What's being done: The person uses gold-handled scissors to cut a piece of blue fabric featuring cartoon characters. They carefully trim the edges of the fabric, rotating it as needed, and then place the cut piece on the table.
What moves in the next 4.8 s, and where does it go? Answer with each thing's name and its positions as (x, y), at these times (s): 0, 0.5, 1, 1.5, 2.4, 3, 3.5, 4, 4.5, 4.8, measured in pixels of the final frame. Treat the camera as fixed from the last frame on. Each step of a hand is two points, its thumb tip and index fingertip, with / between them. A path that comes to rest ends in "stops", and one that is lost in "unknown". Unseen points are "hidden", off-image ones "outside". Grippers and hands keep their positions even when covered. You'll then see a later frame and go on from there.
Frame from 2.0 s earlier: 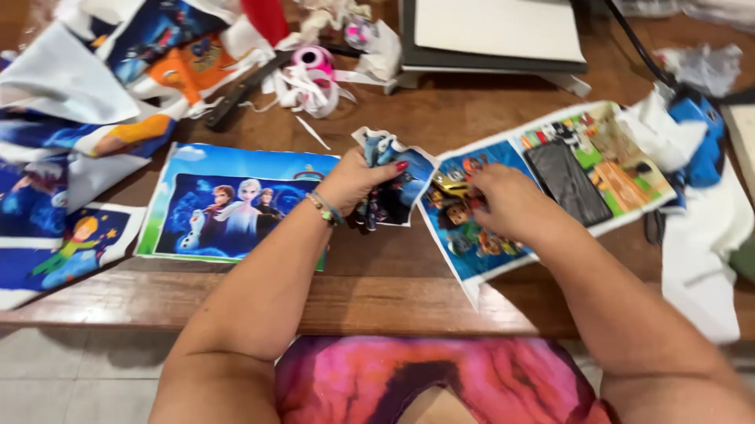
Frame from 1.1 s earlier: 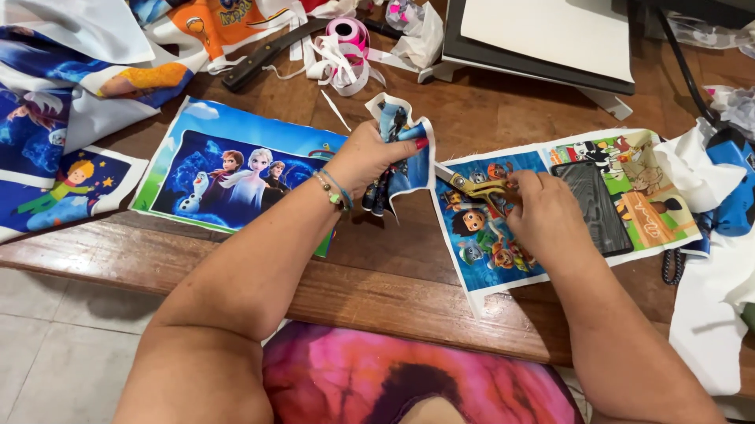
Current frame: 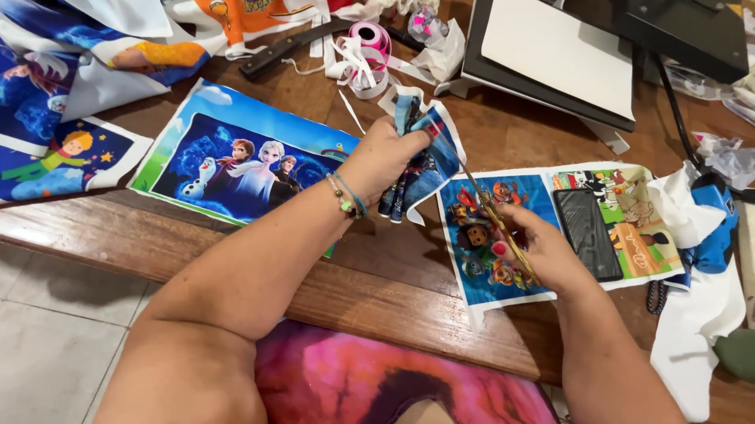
blue cartoon robot-print fabric: (422, 159) (422, 159) (424, 160) (424, 161) (421, 157) (420, 155) (420, 155) (430, 176) (418, 179) (403, 166)
left hand: (436, 134)/(432, 142) (434, 137)/(433, 142) (438, 138)/(441, 143) (437, 137)/(440, 139) (437, 132)/(436, 136) (436, 131)/(435, 134) (435, 132)/(435, 134) (456, 152)/(453, 154) (446, 148)/(436, 147) (431, 136)/(424, 126)
right hand: (497, 245)/(498, 209) (489, 251)/(498, 209) (488, 249)/(485, 216) (495, 246)/(489, 215) (494, 246)/(492, 224) (495, 246)/(496, 231) (497, 247)/(498, 232) (493, 249)/(493, 223) (495, 250)/(492, 225) (500, 254)/(493, 229)

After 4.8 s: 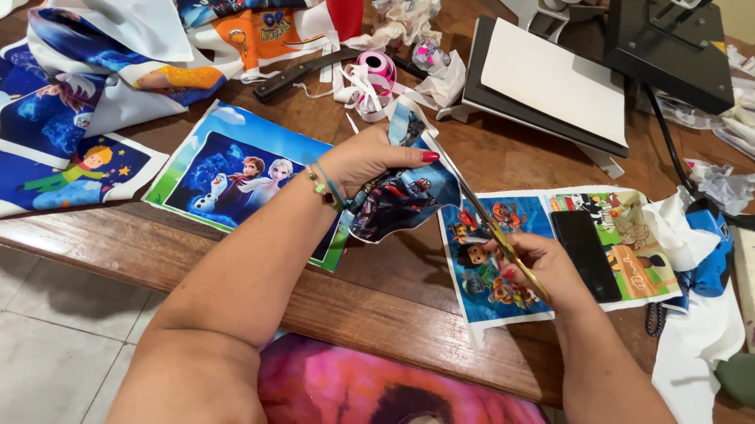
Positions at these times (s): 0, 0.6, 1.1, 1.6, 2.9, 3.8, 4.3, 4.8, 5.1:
blue cartoon robot-print fabric: (407, 184) (400, 181) (399, 180) (402, 179) (410, 193) (408, 197) (419, 205) stops
left hand: (434, 156)/(427, 148) (427, 156)/(422, 136) (424, 153)/(419, 137) (431, 152)/(424, 137) (441, 161)/(436, 147) (443, 167)/(438, 154) (451, 184)/(447, 172) stops

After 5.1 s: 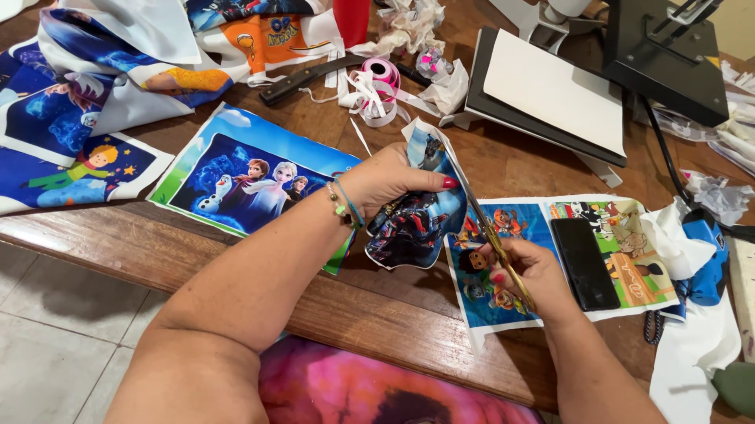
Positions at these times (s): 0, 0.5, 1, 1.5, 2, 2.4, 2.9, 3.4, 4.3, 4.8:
left hand: (453, 188)/(450, 176) (447, 161)/(436, 157) (455, 173)/(444, 168) (450, 170)/(443, 165) (447, 165)/(440, 163) (445, 161)/(439, 160) (456, 174)/(449, 170) (457, 172)/(449, 171) (456, 169)/(447, 169) (455, 157)/(447, 156)

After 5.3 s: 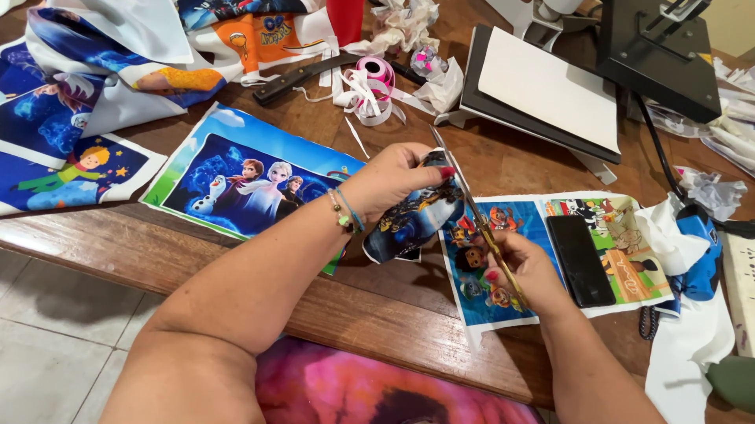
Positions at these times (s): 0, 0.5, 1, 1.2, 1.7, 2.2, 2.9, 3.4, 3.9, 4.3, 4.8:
blue cartoon robot-print fabric: (416, 212) (417, 211) (415, 209) (414, 207) (410, 202) (416, 203) (418, 203) (420, 208) (425, 214) (424, 213) (428, 224)
left hand: (451, 171)/(447, 169) (451, 170)/(446, 171) (448, 167)/(440, 168) (443, 158)/(436, 161) (434, 145)/(434, 152) (440, 151)/(443, 156) (439, 144)/(442, 153) (445, 153)/(448, 161) (451, 160)/(453, 170) (446, 160)/(447, 171) (458, 169)/(456, 180)

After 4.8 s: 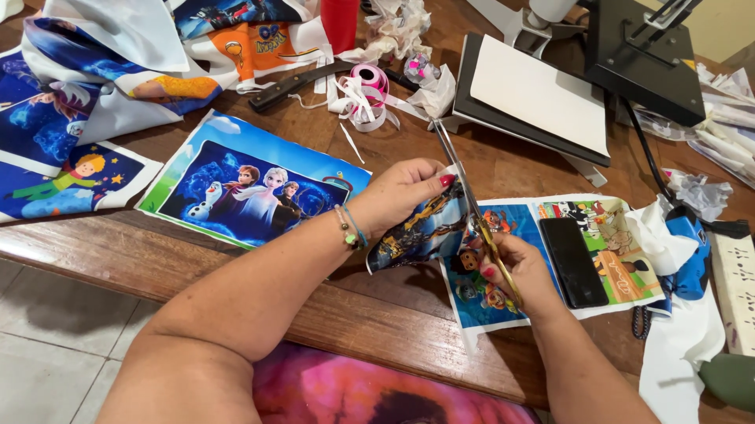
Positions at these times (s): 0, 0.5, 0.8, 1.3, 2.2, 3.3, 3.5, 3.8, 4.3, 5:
gold-handled scissors: (474, 208) (474, 209) (474, 210) (472, 211) (477, 211) (548, 236) (536, 237) (546, 235) (557, 242) (578, 221)
blue cartoon robot-print fabric: (422, 227) (423, 228) (421, 228) (420, 233) (420, 236) (458, 287) (455, 291) (461, 293) (467, 298) (479, 275)
thin white fabric strip: hidden hidden hidden hidden hidden (394, 166) (350, 63) (341, 126) stops
left hand: (451, 173)/(450, 184) (451, 173)/(450, 185) (446, 176)/(446, 190) (448, 183)/(439, 200) (450, 184)/(448, 199) (401, 118)/(404, 121) (363, 45)/(362, 47) (378, 91)/(371, 66) (499, 288)/(497, 256) (451, 291)/(455, 275)
right hand: (478, 267)/(476, 245) (478, 268)/(475, 246) (477, 270)/(475, 244) (476, 271)/(474, 241) (479, 267)/(479, 247) (506, 297)/(503, 272) (496, 294)/(494, 268) (499, 287)/(505, 261) (510, 280)/(520, 244) (524, 246)/(541, 223)

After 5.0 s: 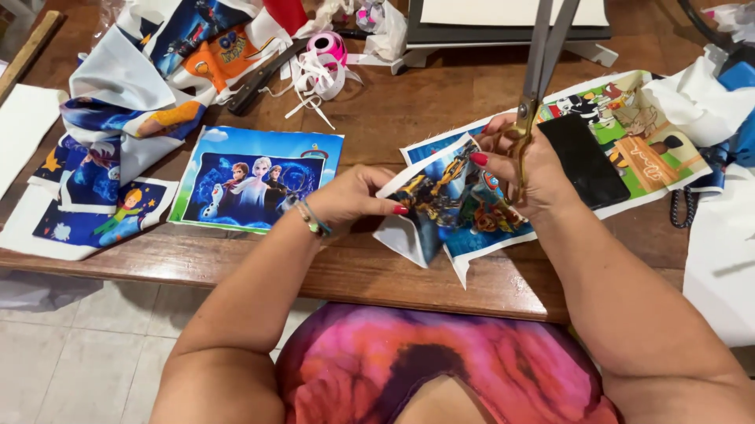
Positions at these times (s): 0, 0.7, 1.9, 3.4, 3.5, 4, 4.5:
gold-handled scissors: (526, 112) (518, 114) (460, 130) (435, 141) stops
blue cartoon robot-print fabric: (434, 198) (426, 181) (376, 175) (361, 183) (359, 185) (355, 183) (337, 174)
left hand: (408, 220)/(409, 204) (441, 156)/(441, 139) (396, 124)/(390, 115) (385, 123)/(381, 117) (382, 125)/(378, 119) (380, 122)/(379, 118) (371, 121)/(365, 116)
right hand: (474, 156)/(492, 127) (461, 165)/(477, 136) (451, 175)/(456, 153) (449, 188)/(455, 179) (450, 188)/(455, 180) (451, 190)/(456, 182) (461, 190)/(470, 185)

